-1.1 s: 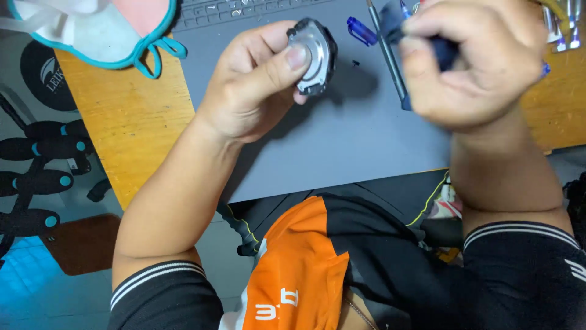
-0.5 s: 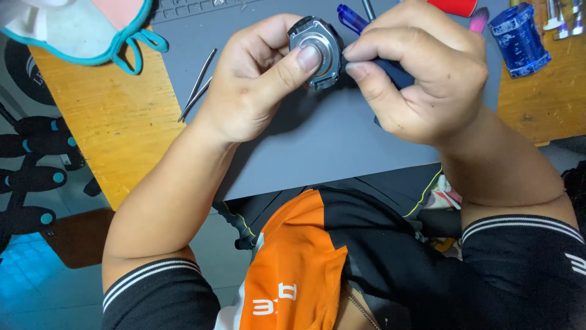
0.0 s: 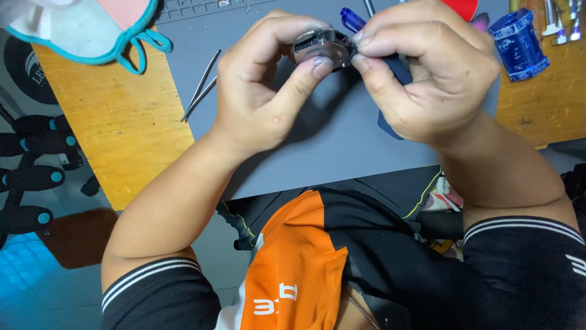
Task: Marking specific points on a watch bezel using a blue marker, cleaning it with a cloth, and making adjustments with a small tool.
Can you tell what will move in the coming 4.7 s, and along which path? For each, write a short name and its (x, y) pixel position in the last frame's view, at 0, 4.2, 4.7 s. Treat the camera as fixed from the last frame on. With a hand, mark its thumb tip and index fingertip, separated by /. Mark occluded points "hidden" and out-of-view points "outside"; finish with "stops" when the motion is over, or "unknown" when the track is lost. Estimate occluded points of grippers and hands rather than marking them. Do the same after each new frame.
dark blue cloth: (397, 78) (354, 98) (354, 98)

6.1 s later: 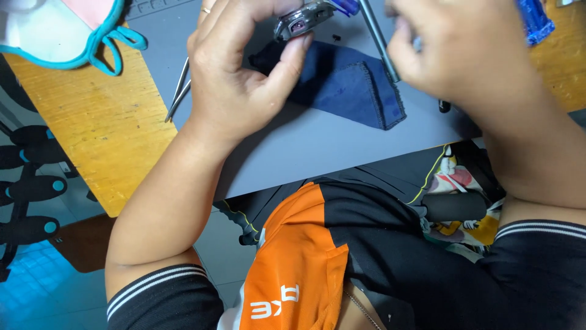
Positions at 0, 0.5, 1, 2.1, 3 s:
blue marker: (417, 42) outside outside (387, 11) (388, 27)
left hand: (297, 30)/(291, 18) (305, 27)/(291, 3) (309, 21)/outside (311, 26)/(304, 5) (309, 24)/(307, 6)
right hand: (413, 15)/(405, 11) outside outside (386, 15)/(371, 2) (391, 30)/(380, 10)

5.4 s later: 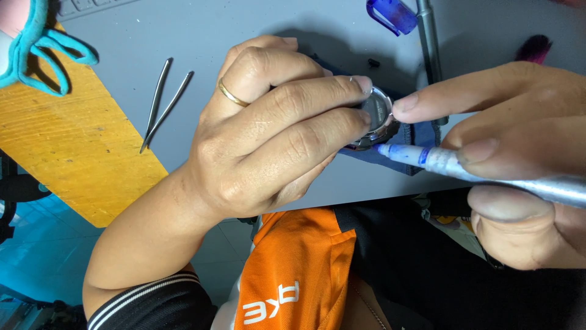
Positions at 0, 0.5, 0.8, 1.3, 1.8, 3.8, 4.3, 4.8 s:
black and silver watch case: (374, 117) (373, 108) (368, 104) (365, 103) (361, 122) (354, 151) (361, 154) (368, 155)
blue marker: hidden (492, 164) (494, 167) (490, 162) (492, 178) hidden hidden (515, 195)
left hand: (338, 128)/(361, 118) (348, 113)/(367, 112) (345, 111)/(368, 111) (332, 112)/(367, 108) (341, 148)/(354, 104) (363, 169)/(344, 131) (373, 168)/(353, 135) (369, 165)/(354, 139)

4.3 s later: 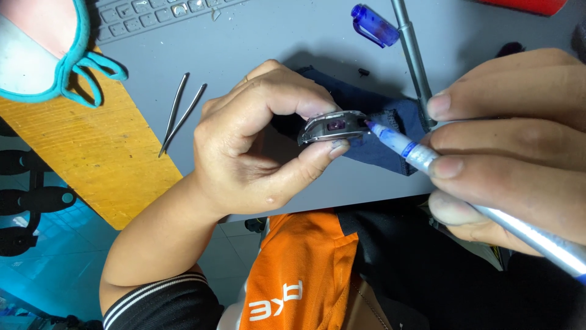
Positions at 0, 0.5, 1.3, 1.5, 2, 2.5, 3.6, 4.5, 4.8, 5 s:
black and silver watch case: (334, 128) (340, 129) (328, 140) (329, 138) (332, 134) (336, 134) (337, 157) (361, 78) (366, 82) (366, 87)
blue marker: hidden (480, 168) (472, 162) (471, 169) (463, 174) (463, 157) (429, 117) (464, 75) (473, 79) (469, 86)
left hand: (345, 141)/(327, 112) (341, 138)/(327, 116) (329, 148)/(322, 127) (329, 151)/(325, 127) (330, 146)/(329, 123) (329, 151)/(337, 128) (338, 168)/(316, 145) (225, 287)/(343, 311) (217, 199)/(312, 253) (222, 48)/(260, 95)

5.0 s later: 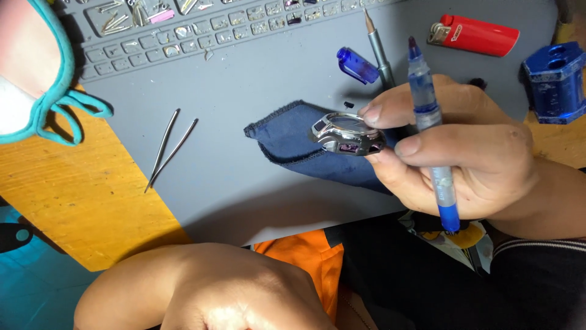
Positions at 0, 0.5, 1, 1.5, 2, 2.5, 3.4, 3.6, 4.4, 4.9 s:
black and silver watch case: (348, 134) (348, 132) (341, 133) (332, 187) (336, 203) (338, 197) (332, 188) stops
blue marker: (433, 136) (432, 133) (427, 135) (410, 162) (465, 222) (446, 230) (428, 231) (424, 237) (430, 229) (432, 231)
left hand: (208, 90)/(245, 131) (213, 285)/(275, 311) (199, 309)/(264, 315) (320, 206)/(353, 146) (318, 219)/(340, 172) (326, 215)/(340, 176) (330, 206)/(337, 170) stops
right hand: (377, 163)/(413, 152) (374, 162)/(407, 150) (368, 153)/(402, 154) (366, 183)/(389, 181) (451, 242)/(448, 209) (425, 260)/(420, 217) (390, 230)/(404, 210) (395, 244)/(403, 215) (396, 239)/(397, 206) (397, 243)/(404, 213)

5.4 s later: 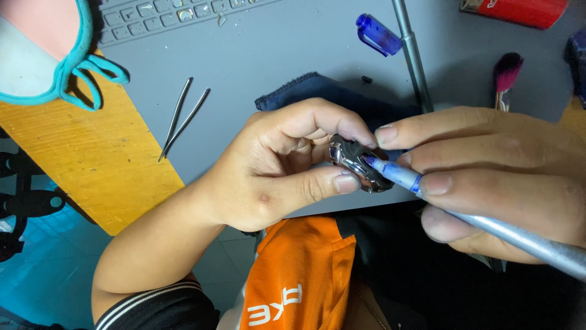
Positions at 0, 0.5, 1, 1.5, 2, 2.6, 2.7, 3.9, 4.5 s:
black and silver watch case: (361, 163) (361, 162) (350, 154) (349, 151) (357, 155) (354, 156) stops
blue marker: (467, 211) (469, 206) (466, 210) (486, 180) (495, 162) (481, 177) (476, 183) (467, 200) (470, 190)
left hand: (352, 181)/(370, 144) (352, 180)/(371, 142) (355, 177)/(364, 134) (361, 168)/(362, 128) (355, 177)/(351, 136) (360, 179)/(347, 135) (363, 178)/(350, 135) stops
right hand: (424, 217)/(434, 185) (429, 221)/(439, 186) (422, 209)/(441, 181) (467, 179)/(470, 165) (521, 177)/(495, 143) (477, 200)/(468, 162) (463, 220)/(458, 170) (425, 224)/(429, 183) (467, 210)/(468, 179)

